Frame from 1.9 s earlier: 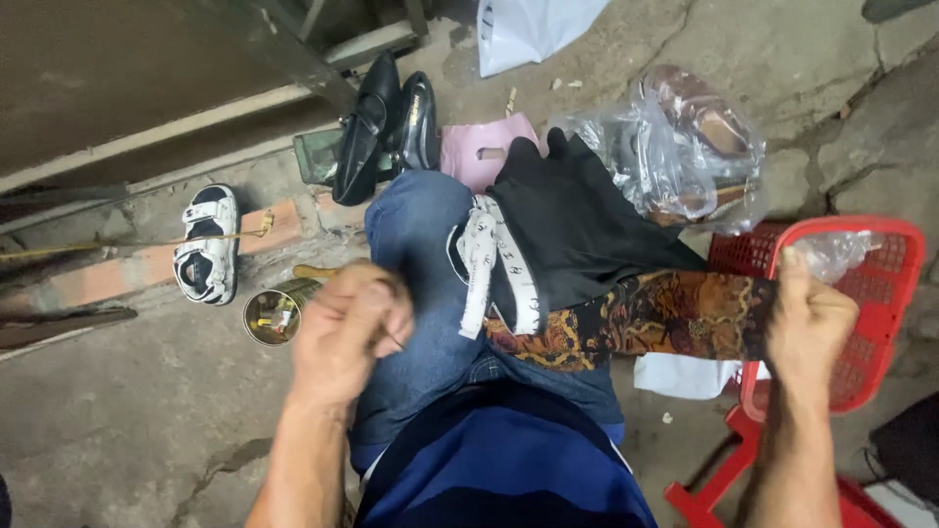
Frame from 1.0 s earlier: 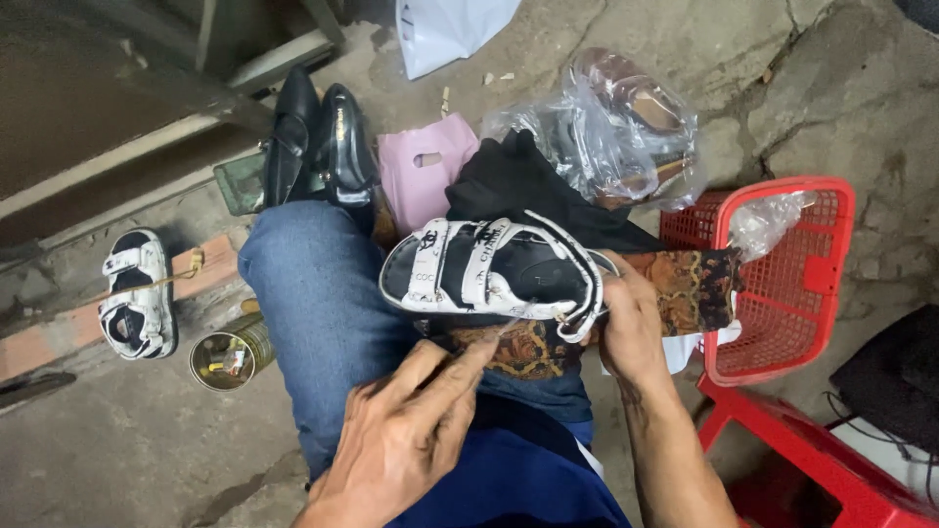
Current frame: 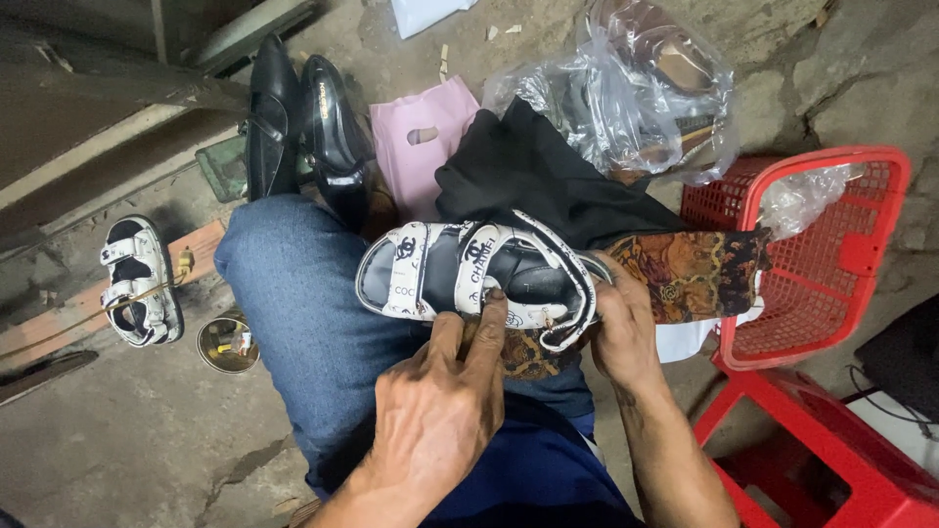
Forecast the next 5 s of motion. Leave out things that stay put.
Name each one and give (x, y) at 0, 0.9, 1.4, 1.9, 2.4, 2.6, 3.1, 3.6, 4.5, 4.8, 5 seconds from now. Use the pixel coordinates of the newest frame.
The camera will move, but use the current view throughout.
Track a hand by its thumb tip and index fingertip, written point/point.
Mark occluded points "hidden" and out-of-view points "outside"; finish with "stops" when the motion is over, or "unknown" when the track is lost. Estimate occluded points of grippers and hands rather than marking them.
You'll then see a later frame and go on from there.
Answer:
white and black strap sandal: (481, 276) (454, 312) (472, 304) (371, 327) (337, 365) (386, 377) (383, 387) (373, 367) (366, 375) (368, 365) (422, 334)
thin metal stitching awl: (499, 290) hidden hidden hidden hidden hidden hidden hidden (285, 376) (299, 384) hidden
left hand: (492, 345)/(497, 293) (378, 350)/(398, 325) (418, 322)/(426, 325) (322, 327)/(335, 314) (314, 334)/(330, 340) (357, 345)/(378, 347) (362, 342)/(372, 353) (356, 343)/(372, 333) (321, 348)/(282, 392) (333, 364)/(342, 350) (390, 342)/(396, 319)
right hand: (589, 286)/(566, 291) (448, 372)/(488, 313) (460, 357)/(495, 303) (490, 371)/(464, 362) (454, 359)/(434, 350) (514, 437)/(496, 443) (466, 351)/(435, 310) (462, 345)/(449, 292) (479, 435)/(459, 440) (377, 410)/(405, 327) (435, 373)/(458, 303)

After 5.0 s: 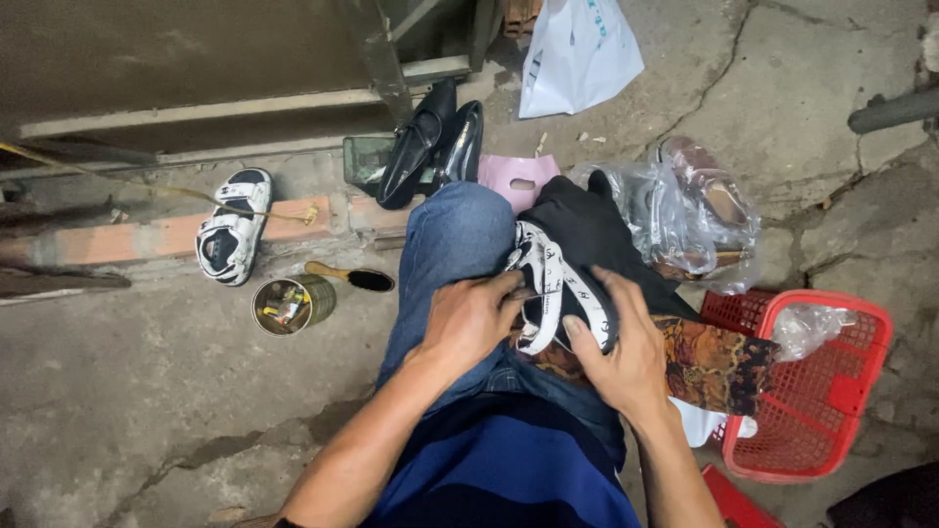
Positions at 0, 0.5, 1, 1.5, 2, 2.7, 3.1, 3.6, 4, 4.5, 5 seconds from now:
white and black strap sandal: (558, 290) (551, 288) (573, 291) (574, 286) (557, 289) (537, 288) (570, 287) (583, 285) (590, 273) stops
left hand: (519, 296)/(522, 284) (543, 340)/(522, 350) (541, 296)/(554, 280) (539, 280)/(549, 278) (496, 330)/(489, 345) (416, 311)/(420, 304) (582, 315)/(575, 257) (547, 301)/(562, 261) (599, 336)/(624, 300) (603, 328)/(619, 288) (607, 329)/(625, 288)
right hand: (566, 319)/(593, 274) (573, 320)/(596, 325) (608, 310)/(616, 356) (615, 303)/(620, 350) (570, 321)/(591, 340) (571, 359)/(618, 300) (598, 339)/(620, 286) (678, 314)/(664, 284) (682, 308)/(650, 282) (675, 313)/(641, 325) (671, 316)/(651, 329)

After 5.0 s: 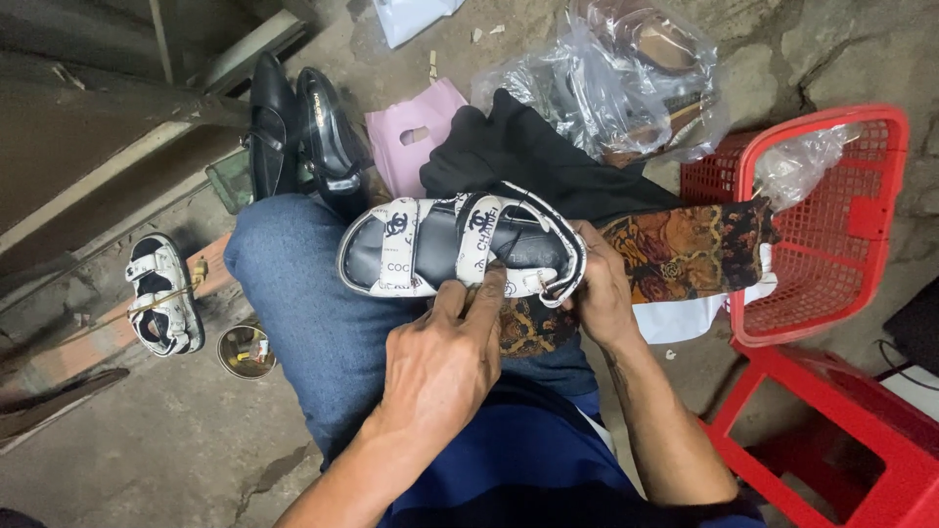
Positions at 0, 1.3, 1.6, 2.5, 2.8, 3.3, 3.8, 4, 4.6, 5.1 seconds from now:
white and black strap sandal: (464, 248) (425, 272) (422, 272) (371, 292) (361, 283) (391, 284) (379, 289) (384, 287) (376, 296) (374, 310)
left hand: (491, 317)/(494, 265) (381, 310)/(393, 289) (390, 291)/(407, 305) (330, 300)/(347, 290) (318, 285)/(334, 268) (353, 299)/(374, 295) (348, 287)/(379, 276) (365, 285)/(384, 280) (358, 292)/(374, 302) (365, 300)/(375, 307)
right hand: (576, 261)/(561, 281) (436, 328)/(472, 273) (444, 315)/(464, 268) (392, 397)/(411, 312) (605, 234)/(637, 217) (468, 310)/(455, 308) (456, 320)/(442, 314) (489, 349)/(466, 359) (471, 315)/(458, 308) (433, 287)/(416, 267)

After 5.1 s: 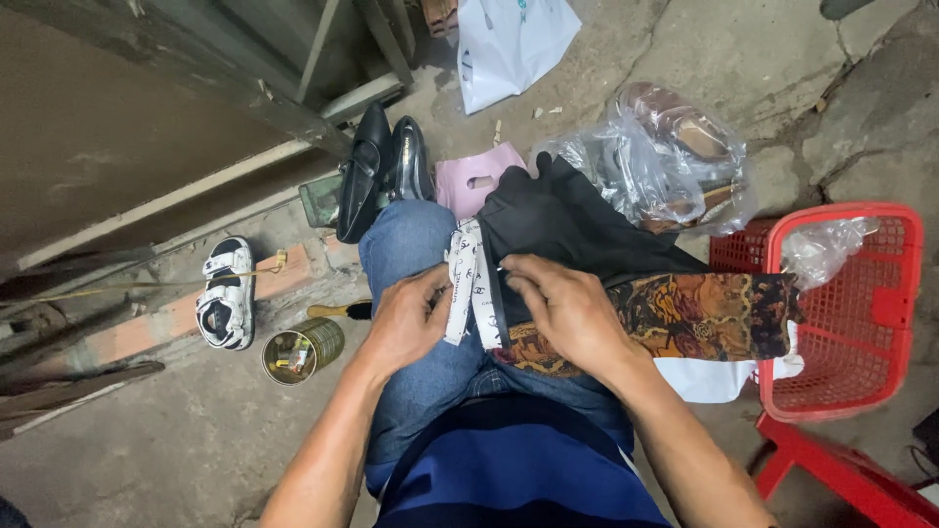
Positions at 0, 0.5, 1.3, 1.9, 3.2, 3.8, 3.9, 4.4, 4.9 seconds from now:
white and black strap sandal: (474, 285) (479, 289) (460, 295) (460, 295) (511, 286) (511, 281) (510, 281) stops
thin metal stitching awl: hidden hidden (364, 326) hidden (490, 304) (473, 297) (472, 297) (458, 306) hidden
left hand: (455, 285)/(462, 293) (451, 303)/(472, 294) (359, 326)/(339, 357) (400, 302)/(402, 341) (509, 307)/(516, 299) (486, 297)/(496, 297) (486, 296)/(498, 295) (471, 304)/(480, 285) (523, 301)/(520, 298)
right hand: (516, 280)/(504, 262) (541, 285)/(530, 243) (513, 300)/(495, 287) (554, 394)/(542, 419) (562, 268)/(564, 281) (563, 265)/(561, 274) (563, 267)/(561, 272) (569, 267)/(563, 272) (575, 267)/(569, 275)

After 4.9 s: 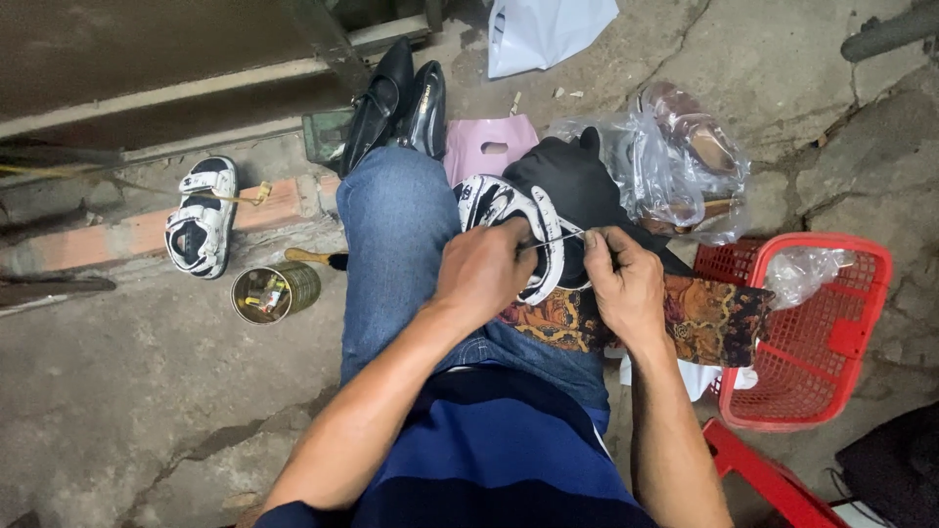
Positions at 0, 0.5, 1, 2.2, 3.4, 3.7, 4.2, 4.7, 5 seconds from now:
left hand: (535, 264)/(531, 261) (531, 254)/(515, 249) (516, 264)/(526, 255) (442, 261)/(448, 281) (507, 297)/(527, 284) (512, 288)/(530, 270) stops
right hand: (595, 237)/(584, 245) (594, 234)/(582, 246) (591, 237)/(578, 241) (762, 229)/(770, 293) (583, 278)/(585, 281) (584, 274)/(584, 285) (584, 274)/(583, 286) (585, 275)/(584, 286) (577, 278)/(580, 287)

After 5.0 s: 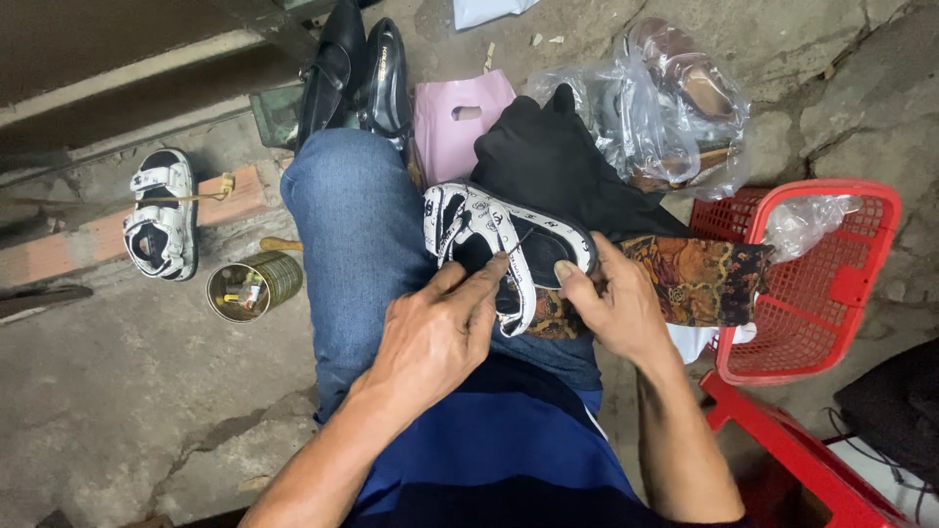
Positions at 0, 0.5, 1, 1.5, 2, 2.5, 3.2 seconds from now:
white and black strap sandal: (508, 248) (514, 204) (531, 161) (534, 162) (465, 214) (508, 214) (491, 207)
thin metal stitching awl: (514, 248) (486, 223) (504, 202) hidden hidden hidden hidden
left hand: (492, 290)/(509, 270) (447, 259)/(486, 240) (458, 220)/(499, 192) (490, 203)/(516, 182) (397, 234)/(395, 223) (421, 227)/(422, 224) (456, 254)/(435, 246)
right hand: (560, 267)/(564, 274) (496, 258)/(530, 257) (495, 254)/(535, 218) (500, 241)/(538, 232) (451, 329)/(478, 266) (510, 245)/(499, 217) (554, 259)/(533, 243)

